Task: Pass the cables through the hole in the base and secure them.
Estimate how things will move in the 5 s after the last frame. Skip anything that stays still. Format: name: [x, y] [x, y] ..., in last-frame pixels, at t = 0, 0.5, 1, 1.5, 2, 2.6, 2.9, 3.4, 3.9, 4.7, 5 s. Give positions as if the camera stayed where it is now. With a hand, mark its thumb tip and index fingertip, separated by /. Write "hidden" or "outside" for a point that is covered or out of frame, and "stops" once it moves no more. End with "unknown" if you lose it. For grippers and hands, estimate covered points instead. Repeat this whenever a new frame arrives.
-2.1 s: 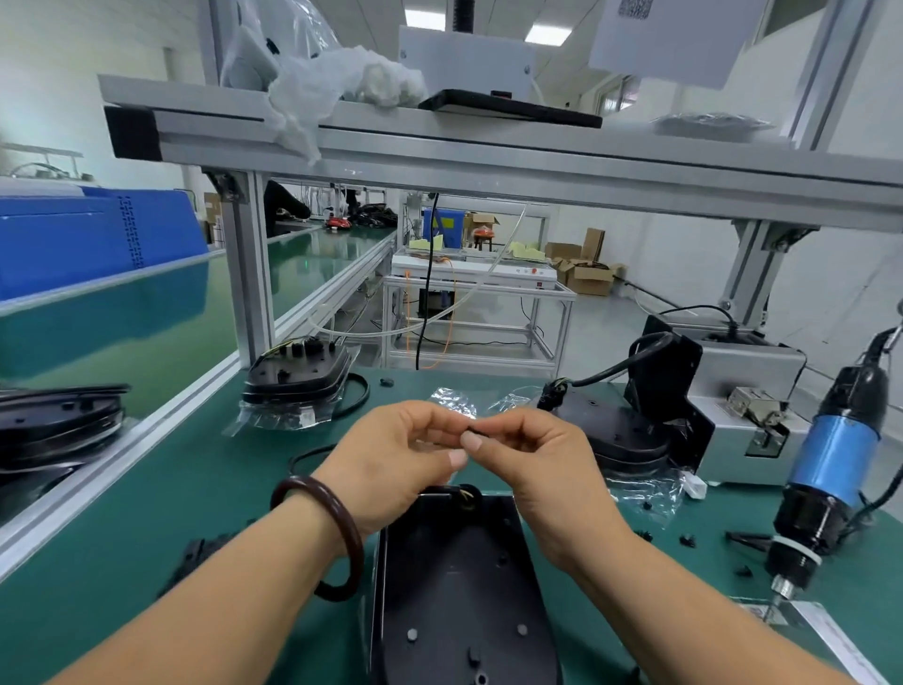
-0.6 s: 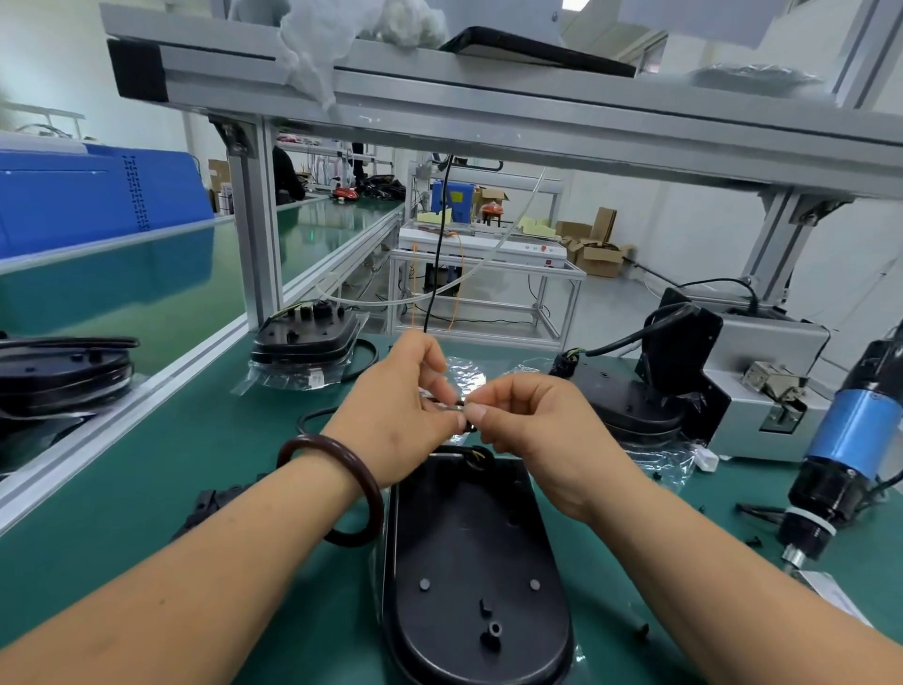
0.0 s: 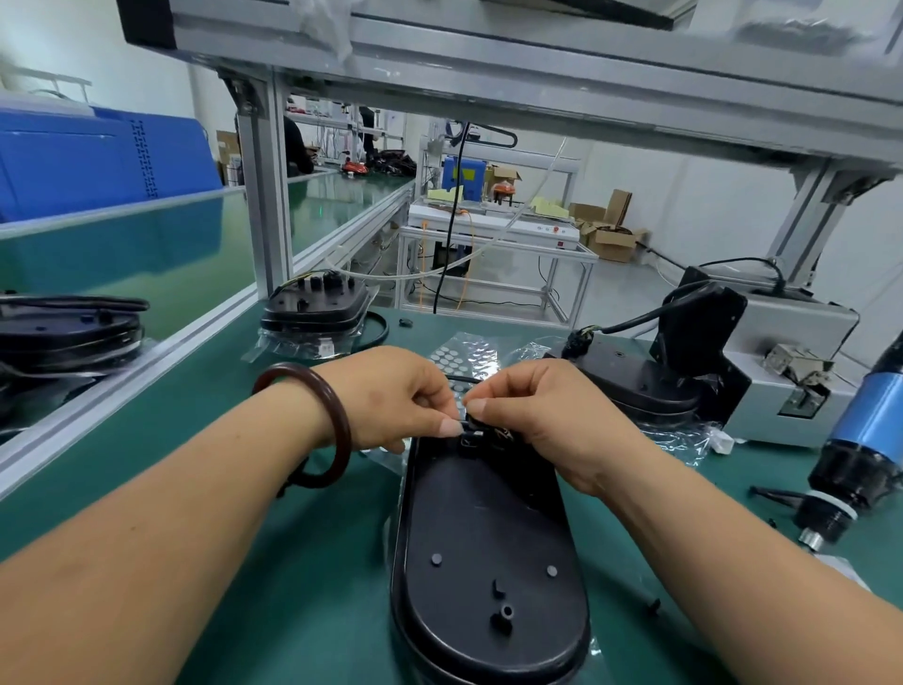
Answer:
small black cable clamp: [467, 427] [473, 422] [472, 433] [470, 444] [470, 445] [472, 432] [469, 432] [474, 431] [478, 430] [470, 428] [468, 427]
left hand: [467, 425]/[458, 427] [470, 406]/[455, 419] [488, 462]/[493, 427] [473, 462]/[480, 427] [465, 458]/[494, 422] [477, 455]/[481, 401] [479, 448]/[477, 400] [465, 426]/[463, 390] [475, 432]/[480, 420] [478, 426]/[476, 431] [466, 431]/[472, 426]
right hand: [463, 410]/[462, 411] [472, 416]/[480, 429] [535, 365]/[541, 371] [655, 487]/[660, 489] [625, 479]/[635, 486] [479, 430]/[485, 436] [473, 431]/[493, 441] [466, 432]/[481, 438] [469, 425]/[479, 436] [470, 424]/[474, 426] [472, 425]/[472, 432]

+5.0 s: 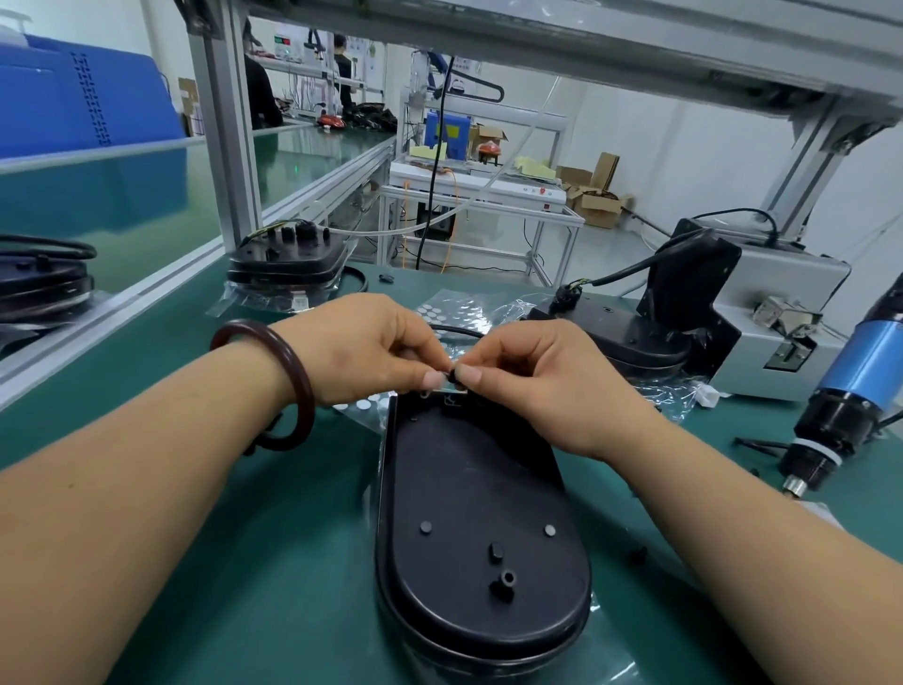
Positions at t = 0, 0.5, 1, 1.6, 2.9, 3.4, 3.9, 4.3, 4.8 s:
left hand: [449, 383]/[456, 377] [447, 369]/[459, 368] [469, 410]/[468, 372] [473, 409]/[468, 389] [444, 406]/[458, 386] [457, 394]/[463, 383] [452, 374]/[456, 377] [447, 370]/[452, 378] [449, 389]/[457, 378]
right hand: [456, 376]/[457, 383] [469, 394]/[461, 395] [480, 411]/[459, 412] [469, 369]/[472, 377] [454, 373]/[492, 389] [459, 385]/[460, 388] [459, 379]/[462, 388] [460, 384]/[473, 393] [465, 379]/[471, 387]

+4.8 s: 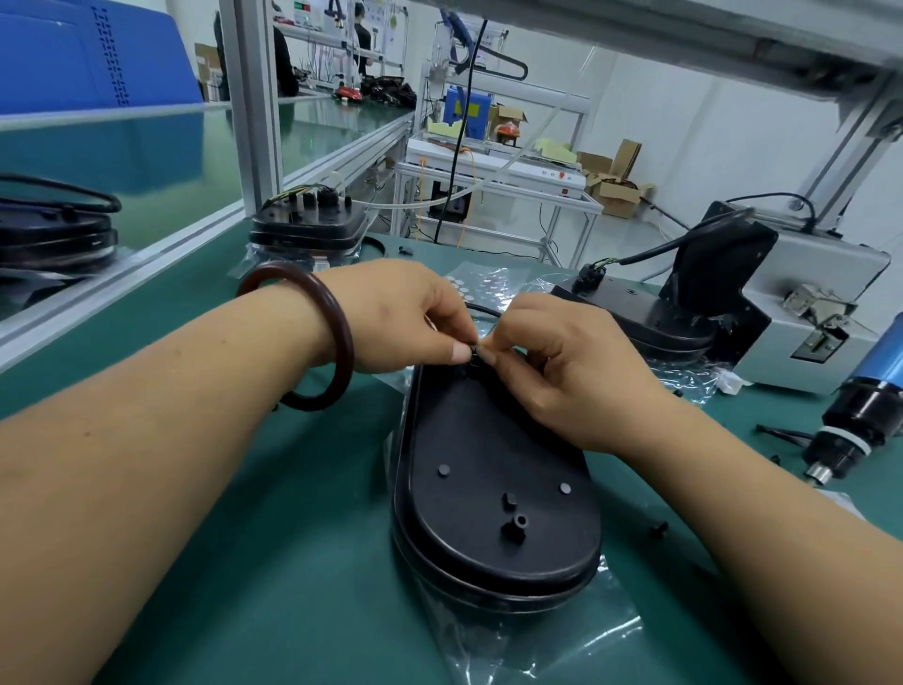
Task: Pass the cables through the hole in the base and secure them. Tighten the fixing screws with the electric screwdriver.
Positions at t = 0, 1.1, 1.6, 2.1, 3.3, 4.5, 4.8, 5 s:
blue and black electric screwdriver: [875, 379] [875, 379] [875, 379] [875, 379] [889, 362] [645, 100] [645, 105] [638, 108]
left hand: [474, 357]/[483, 346] [488, 437]/[472, 324] [497, 430]/[499, 330] [503, 368]/[518, 334] [503, 367]/[492, 352] [500, 369]/[485, 349] [504, 368]/[481, 349] [509, 365]/[508, 319]
right hand: [491, 348]/[496, 356] [489, 341]/[496, 352] [491, 354]/[502, 368] [495, 359]/[510, 372] [857, 323]/[860, 365] [552, 89]/[601, 77] [551, 91]/[597, 67] [545, 98]/[588, 79]

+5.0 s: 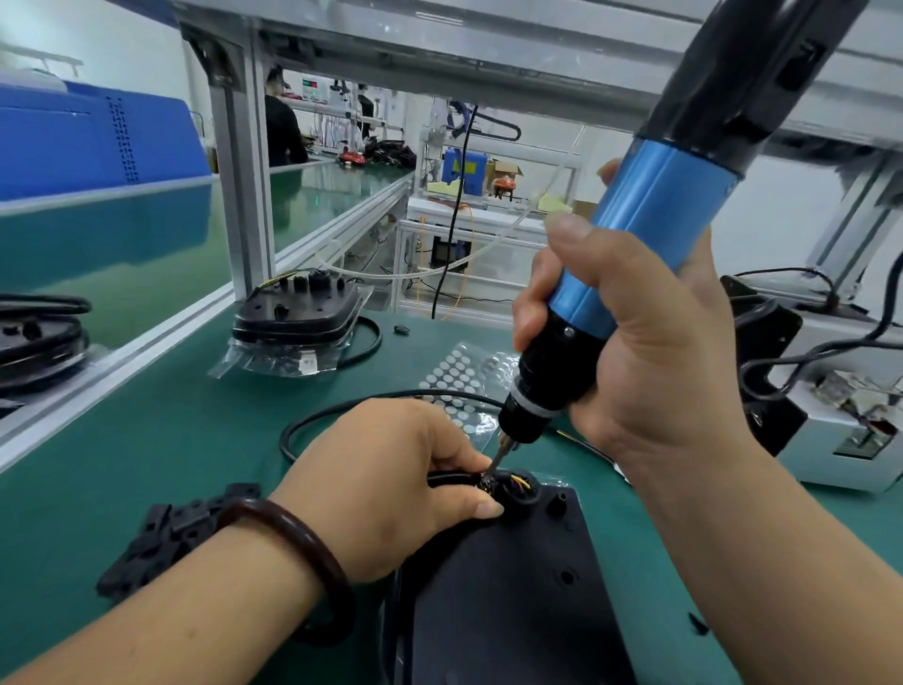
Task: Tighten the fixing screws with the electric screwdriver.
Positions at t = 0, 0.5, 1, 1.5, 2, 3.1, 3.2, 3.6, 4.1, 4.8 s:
blue and black electric screwdriver: [649, 229] [637, 235] [583, 231] [581, 246] [575, 247] [697, 195] [791, 178] outside outside outside
clear sheet of round pads: [464, 386] [464, 386] [464, 386] [464, 386] [464, 386] [464, 386] [464, 386] [464, 386] [464, 386] [440, 415]
left hand: [515, 507]/[512, 452] [514, 508]/[504, 450] [496, 508]/[503, 474] [496, 508]/[498, 466] [496, 504]/[501, 465] [498, 503]/[521, 438] [498, 497]/[524, 440] [502, 473]/[494, 484] [495, 416]/[493, 425] [390, 456]/[370, 430]
right hand: [542, 233]/[591, 206] [535, 238]/[586, 205] [466, 270]/[519, 191] [488, 276]/[514, 193] [484, 273]/[508, 203] [552, 227]/[576, 189] [633, 194]/[647, 199] [812, 290]/[812, 310] [811, 408]/[824, 402] outside

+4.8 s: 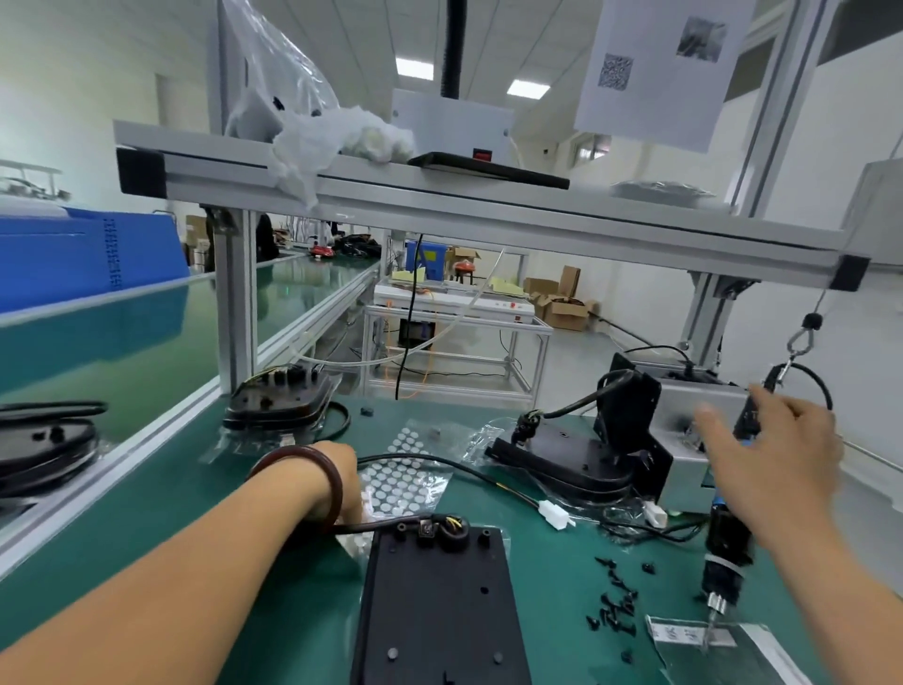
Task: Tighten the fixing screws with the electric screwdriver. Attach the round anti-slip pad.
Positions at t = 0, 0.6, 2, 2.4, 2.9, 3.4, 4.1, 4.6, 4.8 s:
clear sheet of round pads: [399, 480] [400, 451] [425, 484] [422, 480] [440, 471] [398, 497] stops
round black anti-slip pad: hidden hidden hidden [448, 446] [438, 431] [428, 415] [463, 414] [490, 579] [486, 578]
left hand: [357, 515]/[341, 496] [391, 407]/[400, 436] [431, 448]/[437, 453] [428, 443]/[436, 446] [423, 438]/[448, 391] [400, 419]/[415, 397] [404, 417]/[419, 387] [453, 543]/[473, 529] [443, 552]/[464, 536]
right hand: [700, 405]/[724, 400] [410, 432]/[422, 452] [443, 446]/[441, 453] [457, 434]/[446, 448] [458, 430]/[444, 447] [446, 419]/[437, 428] [461, 410]/[464, 422] [490, 584]/[499, 589] [484, 577]/[495, 586]

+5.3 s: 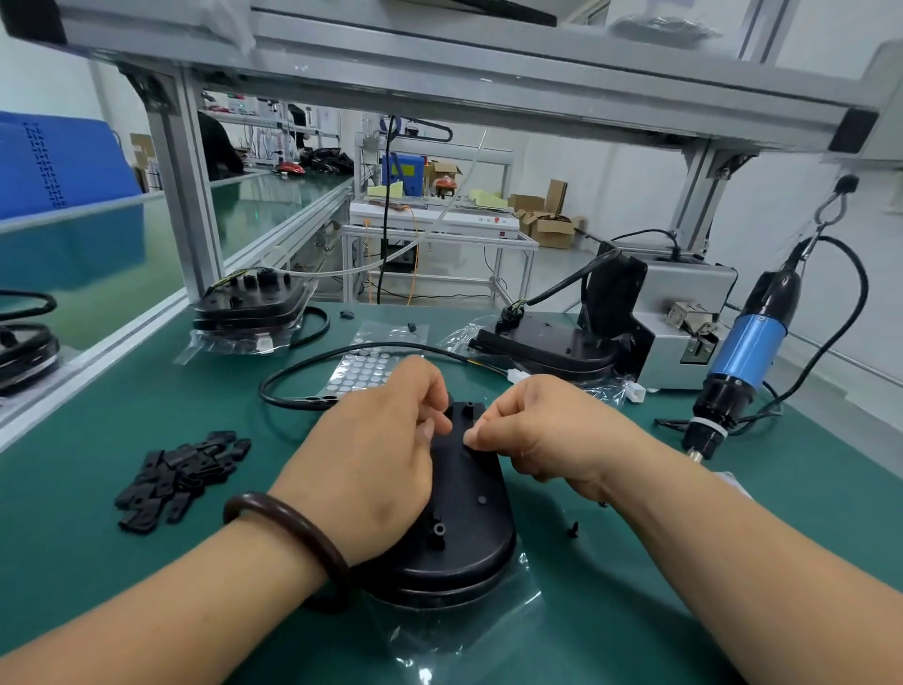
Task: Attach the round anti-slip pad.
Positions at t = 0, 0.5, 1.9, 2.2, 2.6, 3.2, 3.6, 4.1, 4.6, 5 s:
black oval plastic base: [437, 506] [437, 506] [437, 506] [437, 506] [437, 506] [437, 506] [433, 494] [424, 436] [134, 291] outside
black cable with white connector: [350, 347] [350, 347] [342, 349] [337, 317] [383, 367] [452, 447] [433, 464] [419, 419] [162, 294] outside
left hand: [429, 419]/[445, 411] [445, 440]/[433, 438] [464, 438]/[470, 431] [440, 376]/[422, 377] [293, 170]/[342, 121] [416, 358]/[412, 396] [374, 408]/[351, 380] [321, 385]/[316, 361] [17, 251]/outside outside
right hand: [465, 441]/[492, 453] [477, 429]/[475, 451] [437, 346]/[439, 356] [439, 320]/[439, 326] [467, 311]/[478, 299] [474, 370]/[469, 338] [473, 432]/[471, 435] [454, 389]/[456, 387] [208, 255]/[189, 255] [33, 224]/[10, 229]

